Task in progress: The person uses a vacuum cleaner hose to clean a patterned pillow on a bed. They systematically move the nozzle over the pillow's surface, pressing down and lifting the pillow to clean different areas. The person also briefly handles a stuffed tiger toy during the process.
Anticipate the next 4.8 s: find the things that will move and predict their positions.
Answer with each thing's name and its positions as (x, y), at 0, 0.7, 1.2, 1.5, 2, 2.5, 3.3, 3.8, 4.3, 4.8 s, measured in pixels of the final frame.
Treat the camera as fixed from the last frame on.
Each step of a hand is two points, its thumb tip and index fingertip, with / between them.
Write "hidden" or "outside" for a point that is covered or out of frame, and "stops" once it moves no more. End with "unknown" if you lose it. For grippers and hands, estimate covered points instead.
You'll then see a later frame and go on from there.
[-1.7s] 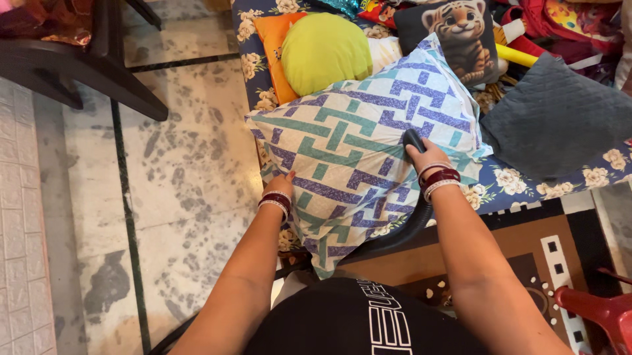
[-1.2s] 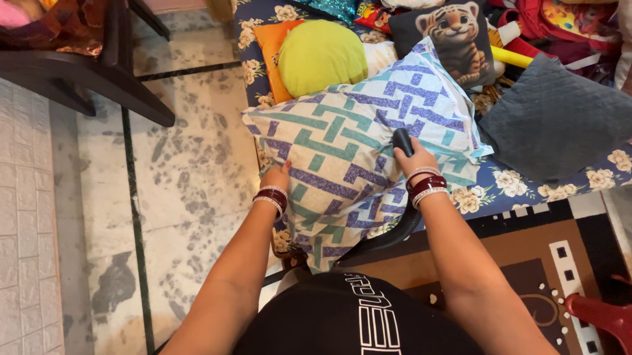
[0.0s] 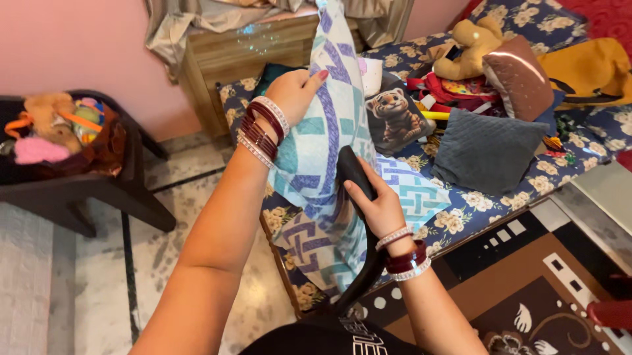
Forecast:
blue and teal patterned pillow: (326, 138) (326, 165) (357, 176) (355, 180) (356, 191) (354, 188) (354, 150) (357, 143) (345, 146) (346, 156)
black vacuum hose with nozzle: (355, 176) (356, 203) (377, 214) (382, 211) (368, 153) (369, 142) (383, 91) (375, 89) (381, 109) (375, 123)
left hand: (324, 73)/(307, 95) (324, 128)/(318, 118) (340, 112)/(337, 108) (335, 106)/(335, 103) (345, 118)/(352, 113) (344, 115)/(345, 108) (362, 64)/(356, 62) (343, 78)/(341, 77) (315, 96)/(316, 90) (312, 89)/(312, 87)
right hand: (348, 186)/(359, 159) (345, 210)/(366, 185) (365, 227)/(390, 195) (367, 227)/(392, 186) (358, 168)/(380, 134) (358, 154)/(382, 121) (373, 92)/(384, 83) (367, 94)/(380, 83) (373, 112)/(383, 97) (365, 132)/(381, 109)

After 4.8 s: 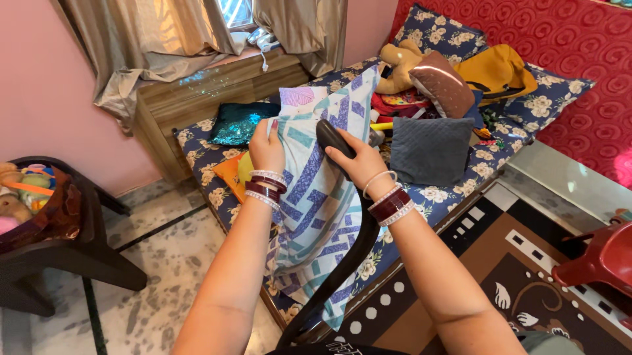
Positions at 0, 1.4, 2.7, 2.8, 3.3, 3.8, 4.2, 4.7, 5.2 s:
blue and teal patterned pillow: (316, 176) (313, 176) (305, 183) (306, 184) (305, 188) (311, 188) (308, 187) (309, 184) (310, 180)
black vacuum hose with nozzle: (336, 142) (344, 134) (325, 149) (326, 149) (331, 154) (327, 155) (327, 155) (346, 149) (345, 148)
left hand: (274, 121)/(274, 119) (271, 137)/(272, 138) (291, 130)/(282, 141) (291, 129)/(281, 141) (289, 136)/(280, 147) (285, 138)/(278, 151) (284, 139)/(277, 151) (282, 141)/(273, 153) (278, 141)/(270, 154)
right hand: (328, 151)/(338, 130) (338, 138)/(343, 127) (321, 158)/(327, 138) (322, 157)/(329, 138) (326, 162)/(334, 144) (322, 164)/(329, 146) (322, 164)/(330, 146) (339, 154)/(349, 140) (339, 152)/(348, 141)

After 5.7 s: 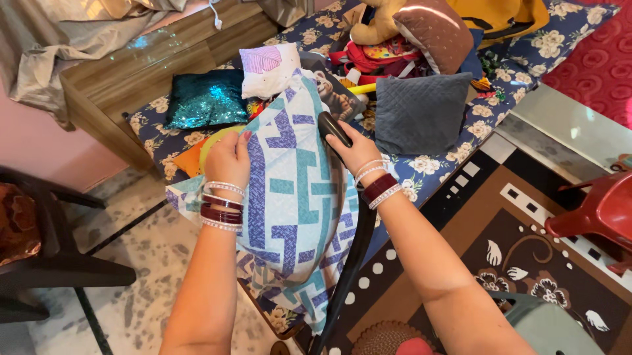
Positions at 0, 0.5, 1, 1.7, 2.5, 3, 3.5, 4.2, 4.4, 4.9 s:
blue and teal patterned pillow: (288, 177) (289, 179) (287, 179) (286, 178) (289, 177) (288, 180) (281, 182) stops
black vacuum hose with nozzle: (335, 131) (335, 132) (334, 128) (335, 131) (335, 128) (342, 126) (309, 146) (290, 169) (290, 167) (302, 154)
left hand: (245, 133)/(239, 149) (243, 134)/(237, 151) (241, 135)/(235, 152) (242, 134)/(233, 152) (241, 138)/(237, 153) (239, 138)/(233, 153) (232, 135)/(224, 151) (237, 137)/(231, 152) (238, 137)/(232, 150) (232, 134)/(229, 146)
right hand: (329, 138)/(339, 122) (329, 139)/(339, 123) (328, 134)/(336, 120) (329, 137)/(336, 122) (331, 129)/(330, 124) (337, 127)/(342, 117) (306, 156)/(305, 133) (285, 183)/(292, 152) (285, 182)/(292, 152) (297, 166)/(305, 140)

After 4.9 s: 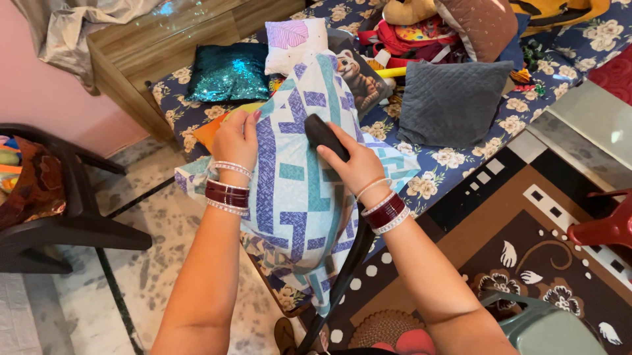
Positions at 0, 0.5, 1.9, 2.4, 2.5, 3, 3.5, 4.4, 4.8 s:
black vacuum hose with nozzle: (326, 138) (353, 121) (352, 156) (336, 163) (340, 164) (342, 167) (342, 166) (342, 164) (365, 158)
left hand: (255, 112)/(250, 125) (252, 115)/(248, 127) (246, 103)/(241, 119) (246, 108)/(244, 119) (243, 109)/(241, 120) (243, 110)/(239, 123) (244, 108)/(241, 120) (243, 110)/(240, 123) (240, 112)/(239, 124)
right hand: (320, 151)/(330, 123) (347, 128)/(356, 111) (351, 163)/(351, 145) (330, 173)/(338, 150) (334, 173)/(342, 150) (337, 177)/(345, 155) (336, 176)/(344, 153) (337, 175)/(344, 153) (358, 164)/(367, 153)

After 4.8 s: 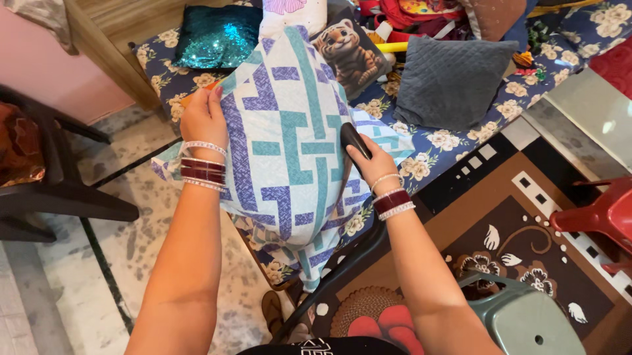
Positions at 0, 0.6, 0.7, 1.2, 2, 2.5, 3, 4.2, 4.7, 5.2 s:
blue and teal patterned pillow: (284, 141) (270, 144) (276, 149) (277, 149) (273, 147) (266, 151) (275, 158) (283, 159) (256, 150) (203, 143)
black vacuum hose with nozzle: (355, 142) (356, 142) (317, 143) (252, 163) (255, 152) (300, 113) (253, 147) (254, 173) (272, 175) (293, 181)
left hand: (218, 87)/(217, 100) (197, 85)/(197, 99) (210, 85)/(208, 102) (222, 83)/(220, 100) (215, 70)/(215, 90) (221, 75)/(220, 91) (229, 70)/(233, 86) (260, 128)/(244, 122) (202, 102)/(199, 103) (122, 89)/(121, 90)
right hand: (348, 148)/(358, 136) (348, 153)/(356, 138) (310, 159)/(320, 136) (243, 181)/(258, 140) (249, 170)/(265, 132) (290, 130)/(309, 100) (242, 166)/(261, 127) (240, 188)/(263, 156) (263, 190)/(284, 156) (282, 193)/(298, 170)

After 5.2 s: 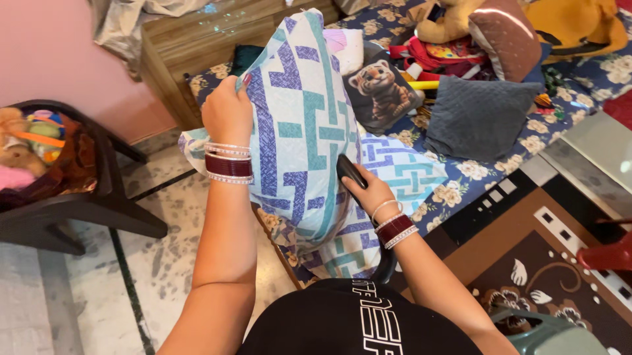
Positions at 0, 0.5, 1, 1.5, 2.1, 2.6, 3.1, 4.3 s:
blue and teal patterned pillow: (296, 128) (348, 90) (349, 166) (353, 174) (359, 175) (353, 172) stops
black vacuum hose with nozzle: (352, 173) (392, 143) (359, 173) (309, 207) (312, 211) (336, 194) (361, 184) (381, 176)
left hand: (243, 84)/(240, 86) (310, 33)/(307, 50) (280, 166)/(280, 174) (293, 219)/(291, 227) (292, 223)/(291, 232) (310, 210)/(302, 182) (332, 222)/(317, 179) (336, 216)/(316, 184)
right hand: (344, 180)/(355, 165) (384, 150)/(393, 132) (353, 180)/(364, 166) (312, 220)/(310, 196) (312, 225)/(308, 203) (335, 208)/(334, 186) (361, 195)/(362, 175) (380, 186)/(382, 166)

